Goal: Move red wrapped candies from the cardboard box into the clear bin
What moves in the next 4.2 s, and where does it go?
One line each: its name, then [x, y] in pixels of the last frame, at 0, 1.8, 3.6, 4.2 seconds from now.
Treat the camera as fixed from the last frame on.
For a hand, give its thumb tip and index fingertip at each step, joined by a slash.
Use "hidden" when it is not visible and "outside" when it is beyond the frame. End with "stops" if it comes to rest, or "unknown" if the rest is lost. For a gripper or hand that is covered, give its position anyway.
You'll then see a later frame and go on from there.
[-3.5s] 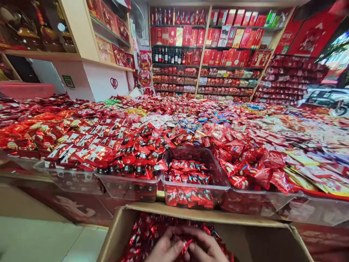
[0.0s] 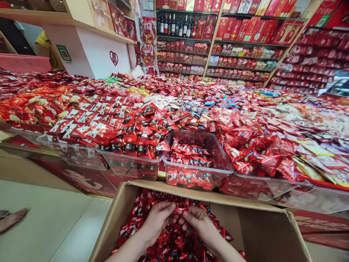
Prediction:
left hand: [175, 206]/[177, 208] [155, 210]/[162, 196] [176, 228]/[180, 200] [180, 210]/[183, 207]

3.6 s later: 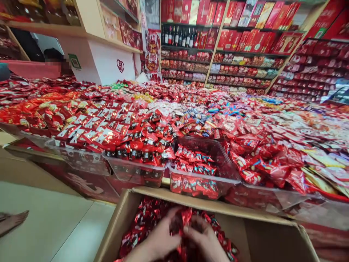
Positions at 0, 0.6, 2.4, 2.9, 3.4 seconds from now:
red wrapped candy: [185, 218] [187, 225] hidden hidden hidden
left hand: [181, 240]/[185, 210] [186, 221]/[188, 218] unknown
right hand: [185, 229]/[185, 225] [192, 230]/[189, 225] [204, 152]/[202, 156] [201, 157]/[200, 160] [198, 150]/[200, 151]

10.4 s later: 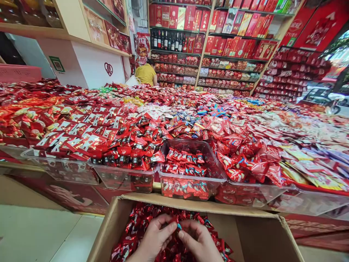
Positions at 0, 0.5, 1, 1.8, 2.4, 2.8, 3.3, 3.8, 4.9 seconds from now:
red wrapped candy: hidden hidden hidden hidden [174, 228] [178, 221] [178, 222] [174, 229] hidden

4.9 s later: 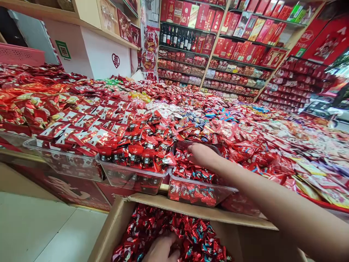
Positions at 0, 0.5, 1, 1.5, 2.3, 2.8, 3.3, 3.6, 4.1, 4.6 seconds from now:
red wrapped candy: hidden hidden hidden [193, 242] [195, 239] [194, 260] [211, 165] hidden hidden hidden
red wrapped candy: hidden hidden hidden hidden hidden outside [180, 260] outside outside [182, 241]
left hand: [177, 252]/[182, 248] outside outside [193, 250]/[192, 230] [190, 238]/[194, 255] [195, 259]/outside [184, 227]/[186, 241] [188, 240]/[184, 246] [187, 241]/[184, 247] [181, 234]/[182, 219]

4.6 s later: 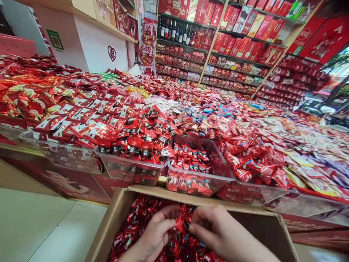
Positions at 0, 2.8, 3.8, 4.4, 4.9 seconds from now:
right hand: [192, 223]/[195, 232] [195, 155]/[194, 152] [204, 246]/[196, 240] [194, 224]/[194, 226] [188, 230]/[190, 231]

